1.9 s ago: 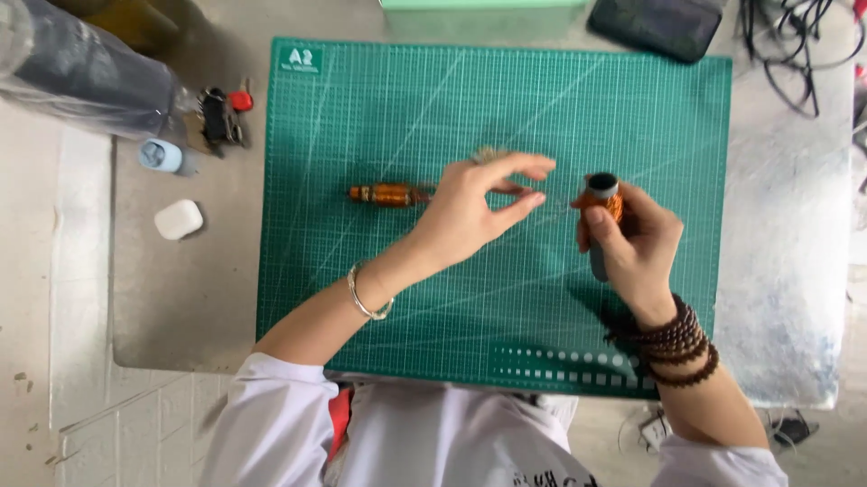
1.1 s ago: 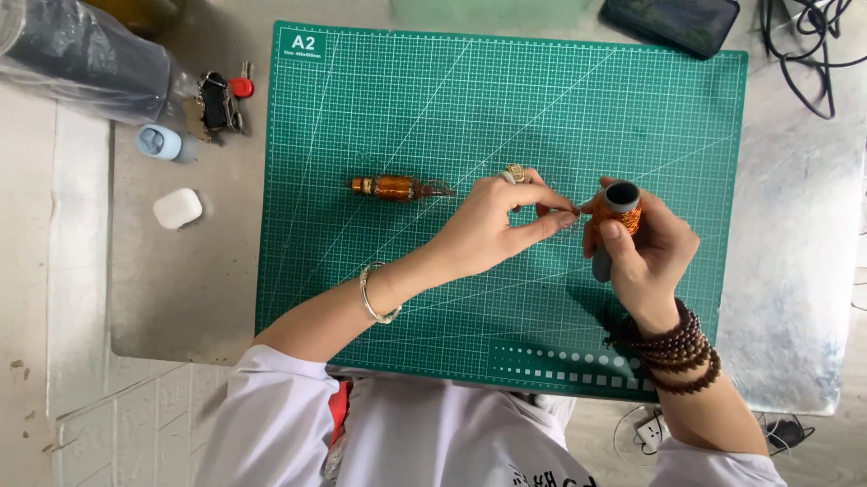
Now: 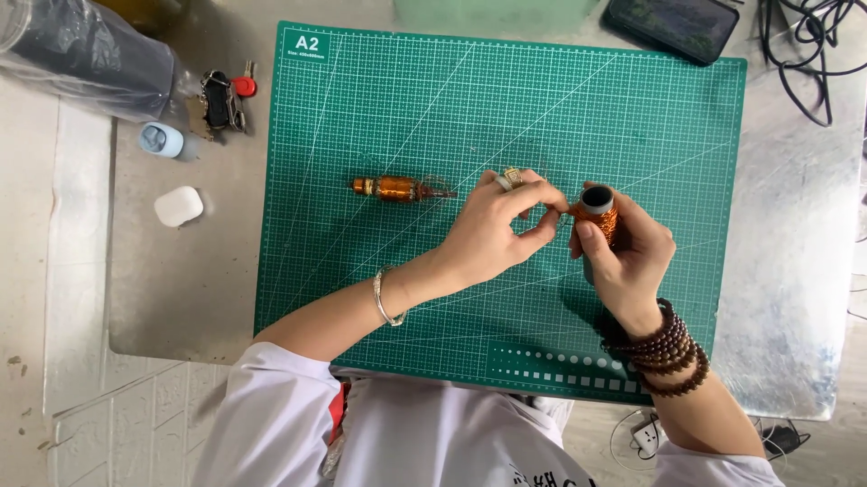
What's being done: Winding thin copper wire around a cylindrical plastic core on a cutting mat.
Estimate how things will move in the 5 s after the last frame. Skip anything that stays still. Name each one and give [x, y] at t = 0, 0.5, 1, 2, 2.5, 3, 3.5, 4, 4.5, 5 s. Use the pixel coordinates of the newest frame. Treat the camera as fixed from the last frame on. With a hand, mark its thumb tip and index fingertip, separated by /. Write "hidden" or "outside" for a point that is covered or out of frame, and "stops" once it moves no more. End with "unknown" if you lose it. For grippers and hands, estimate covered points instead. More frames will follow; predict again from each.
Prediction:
left hand: [550, 216]/[567, 212] [556, 205]/[568, 202] [562, 214]/[571, 214] [554, 209]/[563, 207] [556, 231]/[560, 227] [554, 212]/[559, 209] [562, 211]/[554, 213] [536, 171]/[553, 203] [557, 205]/[570, 194] [549, 200]/[559, 210]
right hand: [581, 220]/[588, 189] [591, 217]/[598, 185] [603, 212]/[598, 184] [587, 228]/[587, 190] [585, 230]/[585, 192] [573, 225]/[572, 196] [566, 223]/[566, 197] [575, 217]/[569, 200] [584, 210]/[576, 198] [582, 214]/[574, 194]

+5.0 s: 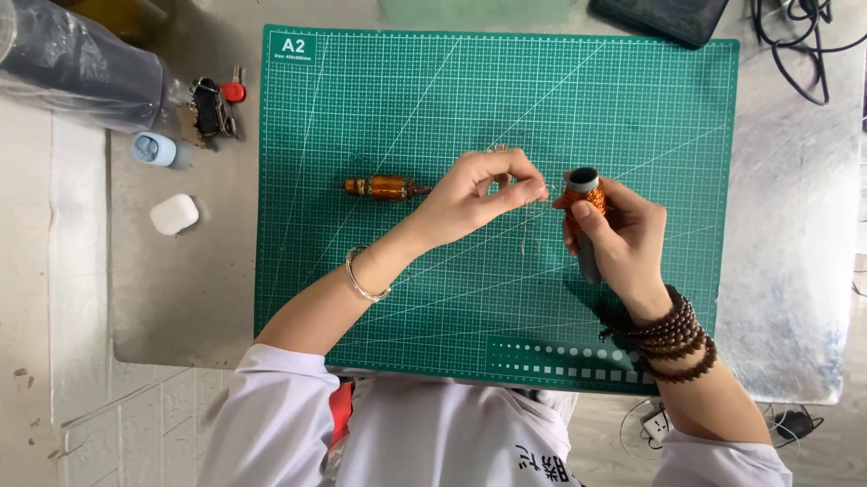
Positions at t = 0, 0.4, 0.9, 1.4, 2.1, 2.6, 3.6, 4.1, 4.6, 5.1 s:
gray plastic tube wound with copper wire: [585, 210] [577, 213] [578, 211] [597, 206] [601, 202] [601, 204] [582, 214] [587, 207] [582, 207] [578, 206]
left hand: [538, 190]/[549, 200] [529, 180]/[535, 201] [520, 168]/[542, 170] [514, 157]/[524, 174] [521, 168]/[535, 157] [561, 211]/[557, 204] [553, 192]/[560, 199] [547, 187]/[555, 188] [544, 185]/[554, 184] [533, 189]/[552, 183]
right hand: [574, 203]/[566, 184] [567, 206]/[558, 193] [561, 199]/[553, 191] [585, 194]/[576, 182] [594, 192]/[582, 176] [594, 192]/[579, 178] [569, 208]/[564, 184] [575, 195]/[567, 183] [567, 195]/[560, 194] [568, 196]/[558, 188]

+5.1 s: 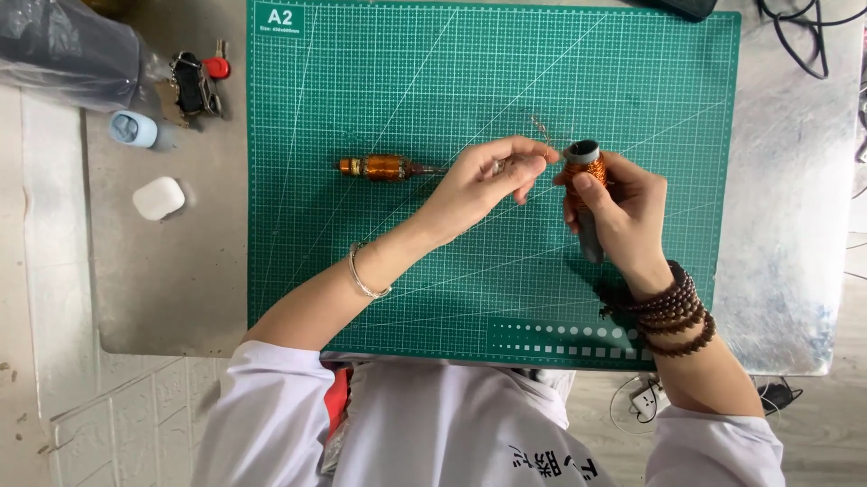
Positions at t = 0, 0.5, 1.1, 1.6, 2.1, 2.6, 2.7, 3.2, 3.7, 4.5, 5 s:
gray plastic tube wound with copper wire: [585, 184] [556, 198] [549, 196] [549, 204] [527, 173] [538, 184] [538, 183] [506, 138] [478, 121] [490, 194] [483, 195]
left hand: [542, 166]/[559, 159] [537, 192]/[547, 143] [548, 212]/[551, 156] [560, 219]/[572, 176] [548, 175]/[537, 152] [557, 199]/[554, 169] [559, 196]/[555, 166] [516, 127]/[520, 112] [468, 96]/[489, 92] [515, 191]/[517, 183] [489, 178]/[510, 171]
right hand: [575, 174]/[564, 166] [540, 194]/[534, 192] [544, 187]/[525, 197] [565, 194]/[547, 169] [549, 199]/[552, 166] [559, 186]/[564, 179] [560, 185]/[564, 178] [576, 176]/[572, 185] [601, 156]/[598, 179] [664, 248]/[639, 239] [517, 197]/[518, 197]

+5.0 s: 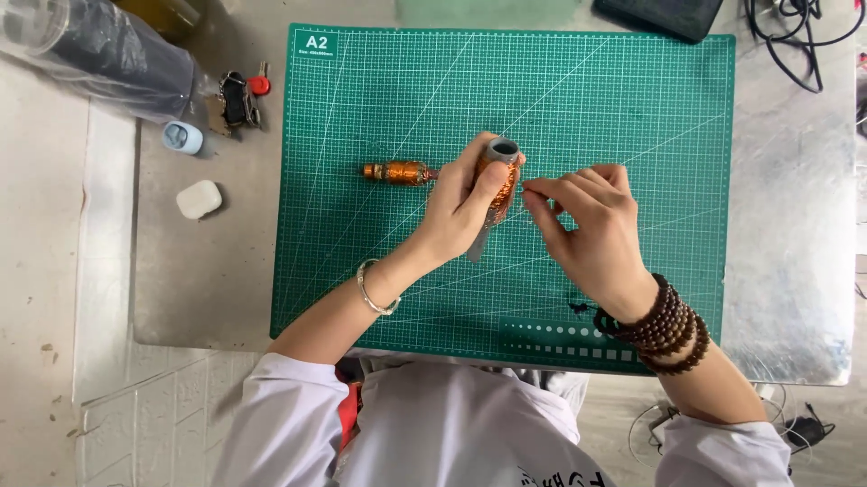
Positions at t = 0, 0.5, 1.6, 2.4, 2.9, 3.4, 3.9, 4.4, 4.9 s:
gray plastic tube wound with copper wire: [496, 187] [483, 180] [528, 261] [494, 200] [510, 188] [510, 180] [509, 174] [500, 164] [477, 152]
left hand: [501, 168]/[521, 166] [482, 147]/[509, 148] [549, 285]/[525, 251] [528, 200]/[534, 153] [518, 214]/[517, 145] [526, 202]/[527, 154] [521, 197]/[532, 156] [518, 192]/[519, 139] [493, 174]/[498, 126]
right hand: [527, 190]/[528, 190] [540, 201]/[537, 210] [540, 223]/[545, 232] [538, 218]/[539, 225] [542, 205]/[538, 210] [551, 198]/[553, 177] [578, 189]/[604, 144] [549, 216]/[545, 217] [564, 199]/[559, 199]

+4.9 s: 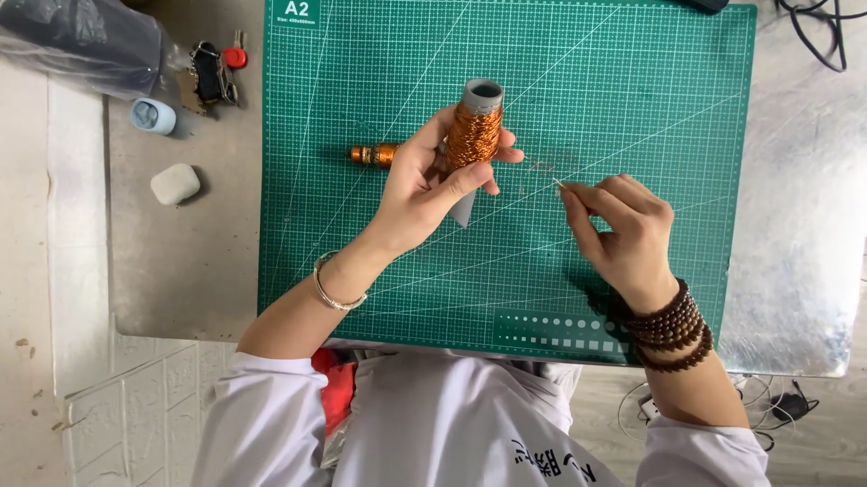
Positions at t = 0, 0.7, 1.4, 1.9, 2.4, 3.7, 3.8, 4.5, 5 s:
gray plastic tube wound with copper wire: [473, 142] [496, 166] [509, 172] [507, 172] [508, 171] [492, 166] stops
left hand: [490, 168]/[497, 113] [516, 197]/[521, 137] [531, 201]/[532, 142] [530, 199]/[533, 144] [530, 199]/[533, 145] [509, 184]/[519, 147] [507, 183]/[520, 146] [502, 179]/[516, 149] [509, 187]/[520, 154]
right hand: [566, 191]/[561, 192] [553, 204]/[565, 185] [558, 201]/[571, 199] [568, 196]/[580, 207] [576, 199]/[568, 222] [552, 202]/[555, 194] [545, 208]/[550, 199] [566, 201]/[559, 179] [540, 206]/[542, 196]

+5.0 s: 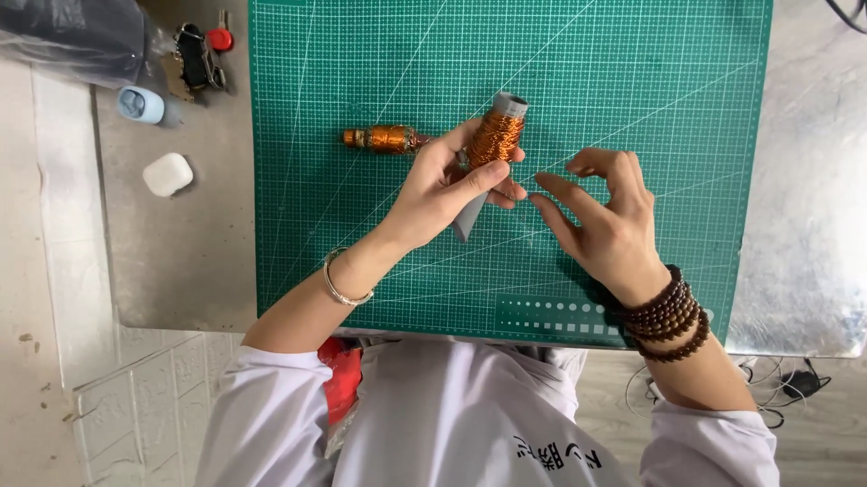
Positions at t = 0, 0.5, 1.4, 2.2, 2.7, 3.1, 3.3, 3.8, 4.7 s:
gray plastic tube wound with copper wire: [492, 149] [500, 158] [490, 149] [491, 146] [530, 202] [532, 250] [535, 264] [526, 267] [516, 173]
left hand: [507, 169]/[519, 133] [516, 179]/[529, 144] [509, 167]/[515, 137] [511, 172]/[508, 126] [503, 212]/[528, 178] [532, 270]/[528, 231] [513, 280]/[545, 239] [515, 288]/[541, 252] [500, 191]/[520, 151]
right hand: [541, 188]/[543, 178] [533, 199]/[519, 192] [578, 194]/[569, 188] [542, 190]/[548, 181] [545, 210]/[545, 213] [541, 227]/[543, 227] [549, 228]/[548, 227] [543, 227]/[543, 229] [536, 213]/[527, 212]

